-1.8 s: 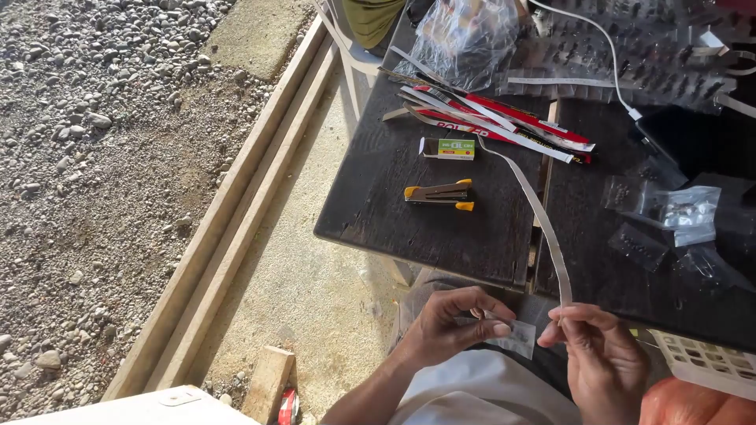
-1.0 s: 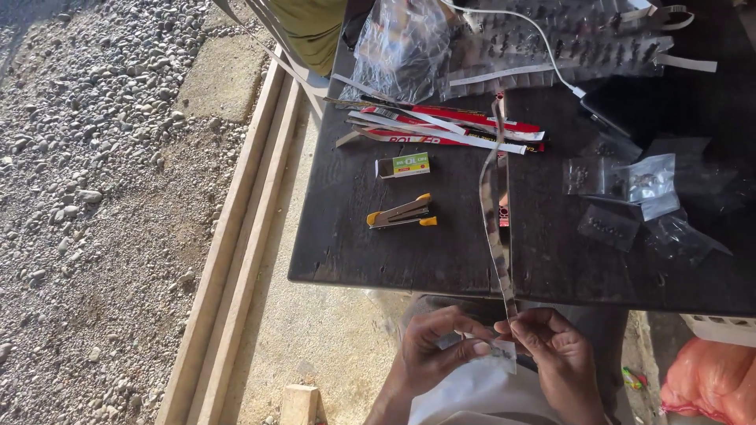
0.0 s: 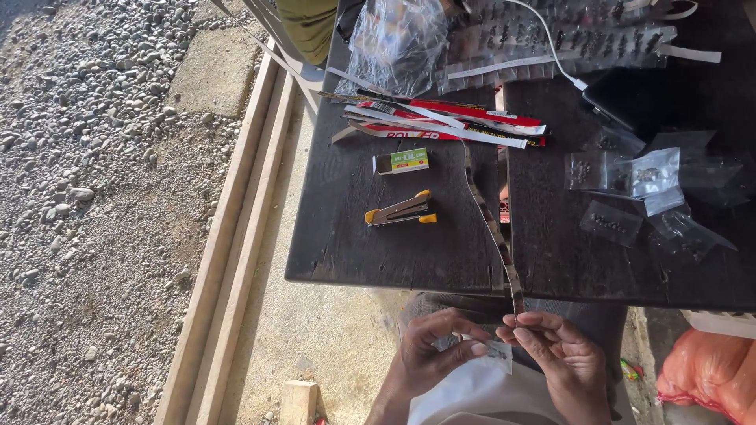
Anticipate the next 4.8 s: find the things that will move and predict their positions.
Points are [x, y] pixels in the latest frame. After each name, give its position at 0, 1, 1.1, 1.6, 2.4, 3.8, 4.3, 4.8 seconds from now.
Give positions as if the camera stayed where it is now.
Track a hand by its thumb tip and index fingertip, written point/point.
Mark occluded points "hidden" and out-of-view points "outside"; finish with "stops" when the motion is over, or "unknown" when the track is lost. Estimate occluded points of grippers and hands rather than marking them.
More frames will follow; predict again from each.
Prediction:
long printed cardboard strip: [490, 224] [509, 221] [507, 222] [514, 229] [508, 239] [485, 237] [489, 234] [483, 240]
small clear packet of peppercorns: [494, 353] [507, 333] [506, 334] [510, 335] [522, 341] [517, 346] stops
left hand: [486, 348]/[488, 337] [508, 326]/[502, 318] [508, 328]/[502, 318] [513, 325]/[508, 314] [528, 331]/[521, 324] [518, 330]/[507, 326] [517, 327]/[506, 317] [521, 342]/[512, 323]
right hand: [522, 335]/[519, 324] [522, 335]/[508, 314] [517, 335]/[507, 318] [518, 333]/[516, 320] [531, 341]/[524, 339] [524, 341]/[521, 342] [520, 340]/[513, 336] [521, 340]/[515, 337]

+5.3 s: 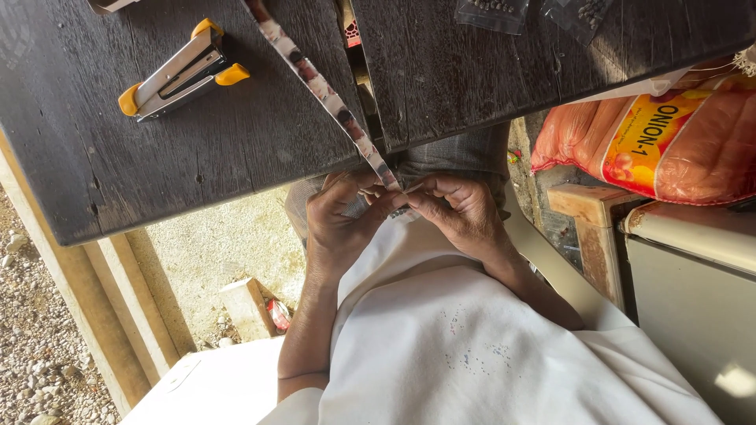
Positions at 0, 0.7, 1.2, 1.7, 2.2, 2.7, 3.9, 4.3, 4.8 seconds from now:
long printed cardboard strip: [317, 83] [316, 61] [323, 67] [320, 75] [312, 75] [295, 90] stops
yellow and metal stapler: [182, 74] [182, 74] [284, 200] [360, 202] [362, 202] [363, 198] [357, 205] [359, 205] [361, 213]
left hand: [399, 196]/[386, 183] [215, 103]/[117, 29] [302, 216]/[289, 173] [369, 216]/[357, 177] [373, 210]/[359, 171] [378, 209]/[367, 173] [371, 216]/[364, 185] [369, 218]/[363, 192] [378, 217]/[373, 199]
right hand: [401, 199]/[399, 198] [417, 192]/[409, 190] [414, 190]/[407, 191] [416, 188]/[415, 185] [412, 194]/[409, 192] [404, 195]/[400, 195] [395, 206]/[391, 205] [401, 210]/[395, 193] [389, 219]/[383, 189]

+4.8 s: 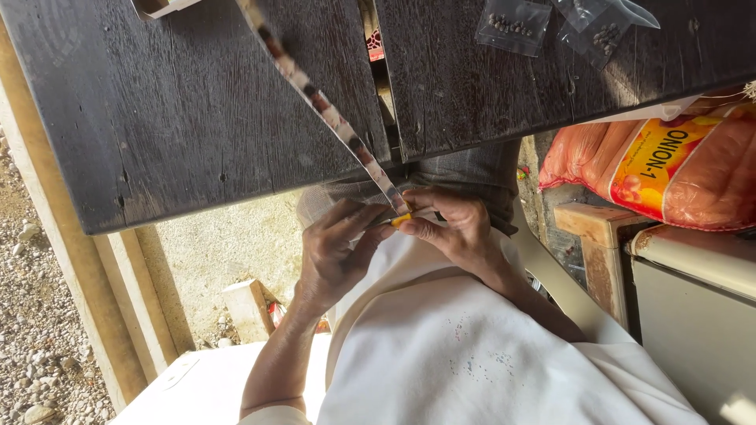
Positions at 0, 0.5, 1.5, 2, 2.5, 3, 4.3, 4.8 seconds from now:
long printed cardboard strip: [319, 100] [314, 101] [305, 94] [303, 82] [315, 75] [321, 80] [336, 83] [335, 90]
yellow and metal stapler: [378, 220] [311, 227] [174, 100] stops
small clear packet of peppercorns: hidden [404, 216] [410, 215] [407, 211] [402, 199] hidden hidden hidden
small clear packet of peppercorns: [512, 26] [512, 26] [512, 26] [489, 51] [464, 176] [405, 212] stops
left hand: [393, 225]/[390, 207] [324, 244]/[313, 206] [503, 18]/[541, 5] [487, 49]/[480, 15] [444, 174]/[438, 156] [392, 212]/[383, 202] [405, 194]/[399, 195] [392, 205]/[388, 197]
right hand: [403, 227]/[399, 198] [403, 233]/[401, 201] [404, 210]/[402, 210] [401, 209]/[399, 204] [416, 205]/[414, 202] [429, 191]/[419, 214] [415, 202]/[404, 206] [418, 201]/[415, 196]

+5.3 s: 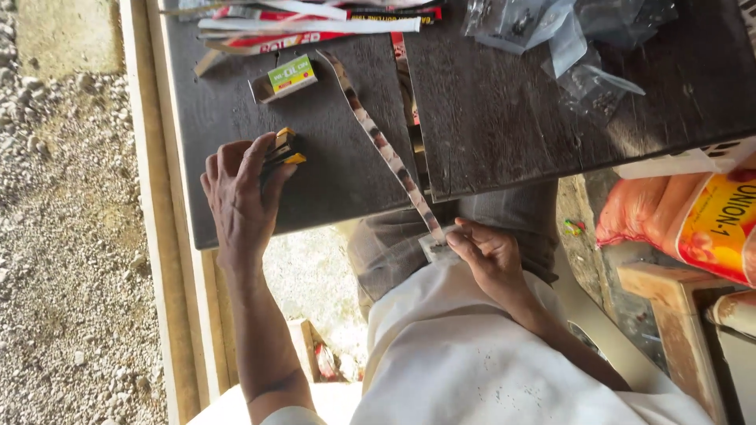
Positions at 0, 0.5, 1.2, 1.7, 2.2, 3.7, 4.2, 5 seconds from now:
long printed cardboard strip: [382, 142] [381, 150] [372, 152] [372, 152] [386, 147] [367, 163] [373, 164] [353, 192]
yellow and metal stapler: [274, 155] [381, 249] [405, 245] [406, 249] [405, 246] [409, 254] [395, 251] [269, 139]
small clear packet of peppercorns: [438, 246] [437, 248] [436, 246] [436, 247] [435, 245] [438, 255] [422, 260] [432, 267]
left hand: [290, 163]/[271, 136] [399, 264]/[390, 232] [424, 257]/[414, 223] [426, 261]/[415, 226] [421, 258]/[405, 222] [422, 262]/[417, 239] [409, 258]/[400, 233] [312, 146]/[274, 105]
right hand: [451, 238]/[448, 225] [449, 243]/[446, 244] [446, 248]/[442, 246] [443, 246]/[437, 244] [451, 241]/[445, 239] [431, 266]/[425, 242] [428, 253]/[422, 228] [424, 255]/[424, 248]

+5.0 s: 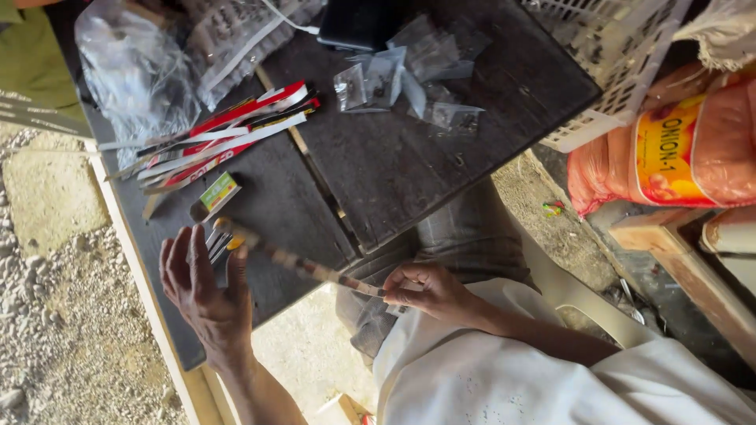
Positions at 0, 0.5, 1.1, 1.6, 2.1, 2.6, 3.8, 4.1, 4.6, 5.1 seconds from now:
long printed cardboard strip: [304, 267] [316, 265] [320, 238] [343, 211] [334, 218] [349, 194] [348, 215] [342, 215] [340, 208] [305, 225]
small clear packet of peppercorns: hidden hidden [428, 342] hidden hidden hidden [419, 285] [416, 289] [419, 288] [420, 280]
left hand: [244, 247]/[201, 227] [367, 118]/[363, 93] [418, 356]/[424, 320] unknown
right hand: [386, 298]/[385, 292] [390, 289]/[390, 278] [414, 278]/[401, 266] [411, 268]/[408, 254] [408, 271]/[404, 258] [424, 263]/[425, 250] [424, 271]/[417, 266] [422, 274]/[414, 270] [417, 277]/[411, 271] [438, 259]/[429, 276]

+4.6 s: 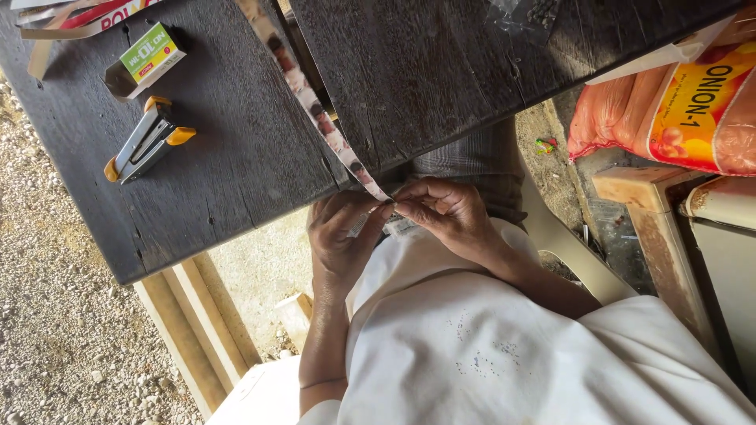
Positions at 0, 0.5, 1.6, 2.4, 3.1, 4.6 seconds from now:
long printed cardboard strip: [312, 104] [262, 119] [291, 112] [297, 121] [311, 109] [292, 127]
yellow and metal stapler: [148, 142] [148, 142] [148, 142] [344, 224] [352, 225] [360, 220]
small clear packet of peppercorns: [400, 223] [403, 212] [390, 210] [390, 210] [393, 210] [392, 216]
left hand: [392, 205]/[384, 200] [380, 206]/[370, 205] [183, 141]/[124, 102] [355, 237]/[345, 200] [361, 237]/[345, 201] [362, 227]/[352, 202]
right hand: [399, 209]/[393, 200] [426, 188]/[411, 207] [401, 193]/[398, 213] [408, 199]/[405, 213] [409, 201]/[402, 206] [390, 221]/[378, 202]

